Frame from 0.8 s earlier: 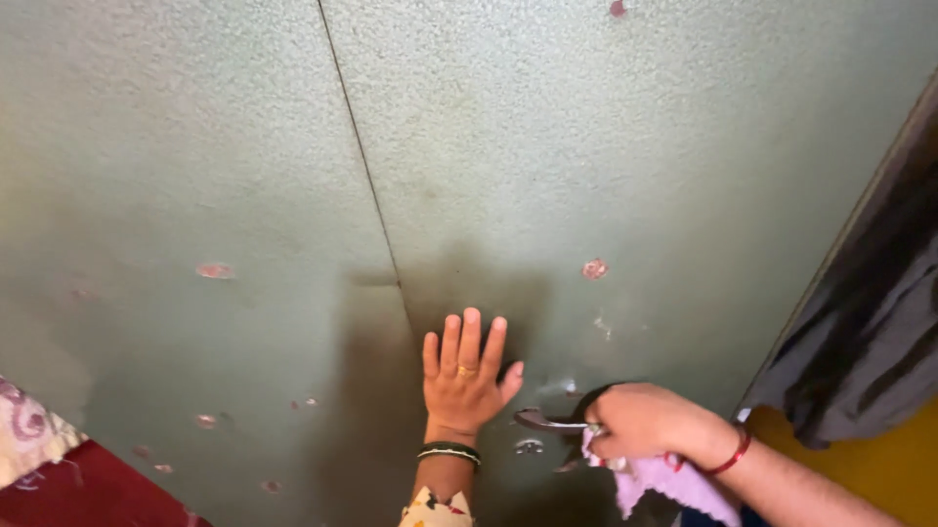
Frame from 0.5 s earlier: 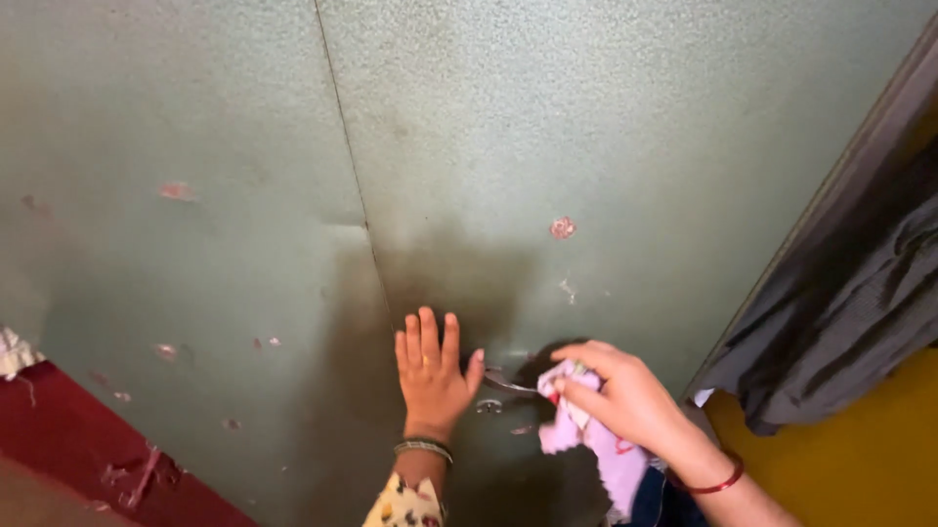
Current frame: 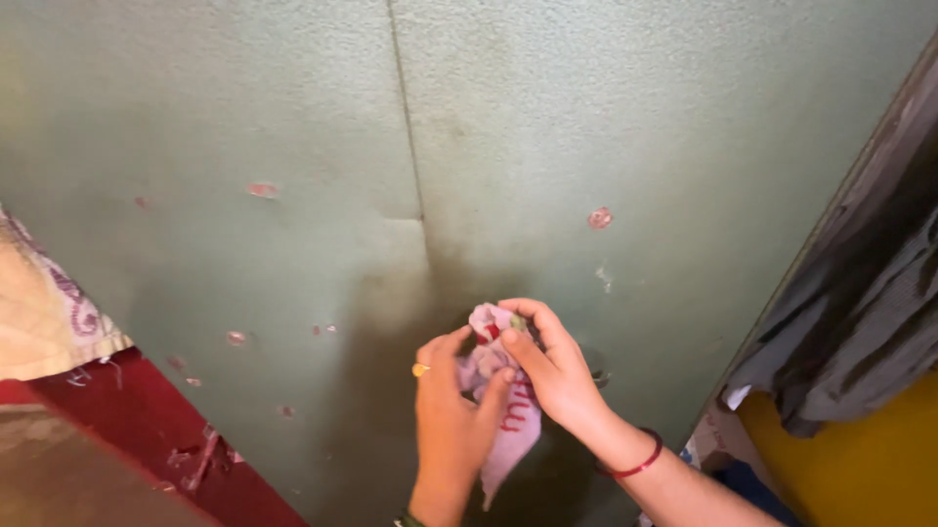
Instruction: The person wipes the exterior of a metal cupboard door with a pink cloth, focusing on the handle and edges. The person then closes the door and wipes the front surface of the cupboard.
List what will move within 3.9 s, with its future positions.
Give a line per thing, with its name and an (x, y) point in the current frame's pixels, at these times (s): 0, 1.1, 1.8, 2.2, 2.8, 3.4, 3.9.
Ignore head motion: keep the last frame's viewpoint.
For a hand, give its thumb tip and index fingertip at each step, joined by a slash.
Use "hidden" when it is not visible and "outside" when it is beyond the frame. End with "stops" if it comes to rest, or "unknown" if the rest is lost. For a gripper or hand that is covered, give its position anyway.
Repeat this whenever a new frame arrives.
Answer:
pink patterned cloth: (503, 388) (429, 195) (375, 201) (248, 246) (217, 244) (550, 95) (809, 252)
left hand: (503, 370)/(466, 333) (486, 231)/(485, 179) (428, 229)/(408, 172) (328, 234)/(268, 196) (283, 213)/(202, 183) (435, 134)/(413, 53) (603, 216)/(567, 137)
right hand: (512, 329)/(499, 310) (512, 205)/(532, 153) (505, 220)/(531, 168) (512, 221)/(539, 168) (521, 222)/(546, 168) (518, 180)/(554, 100) (689, 258)/(775, 248)

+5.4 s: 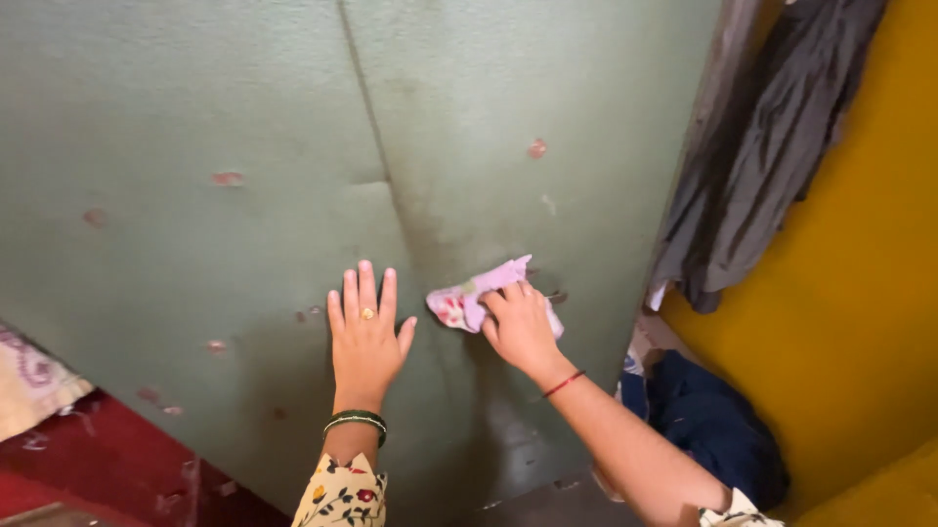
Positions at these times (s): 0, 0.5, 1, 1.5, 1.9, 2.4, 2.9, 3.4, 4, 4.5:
pink patterned cloth: (491, 299) (532, 309) (436, 387) hidden hidden hidden hidden hidden hidden hidden
left hand: (411, 317)/(387, 269) (351, 354)/(315, 308) (381, 394)/(349, 345) (441, 412)/(441, 387) (436, 355)/(402, 300) (441, 359)/(397, 311) (289, 409)/(345, 338) (387, 405)/(328, 361) (385, 407)/(323, 371) (254, 495)/(282, 394)
right hand: (498, 314)/(495, 297) (525, 324)/(526, 304) (452, 401)/(432, 382) outside (462, 389)/(467, 355) (484, 345)/(514, 284) (575, 324)/(519, 293) (488, 387)/(518, 311) (464, 384)/(497, 315) (630, 359)/(584, 301)

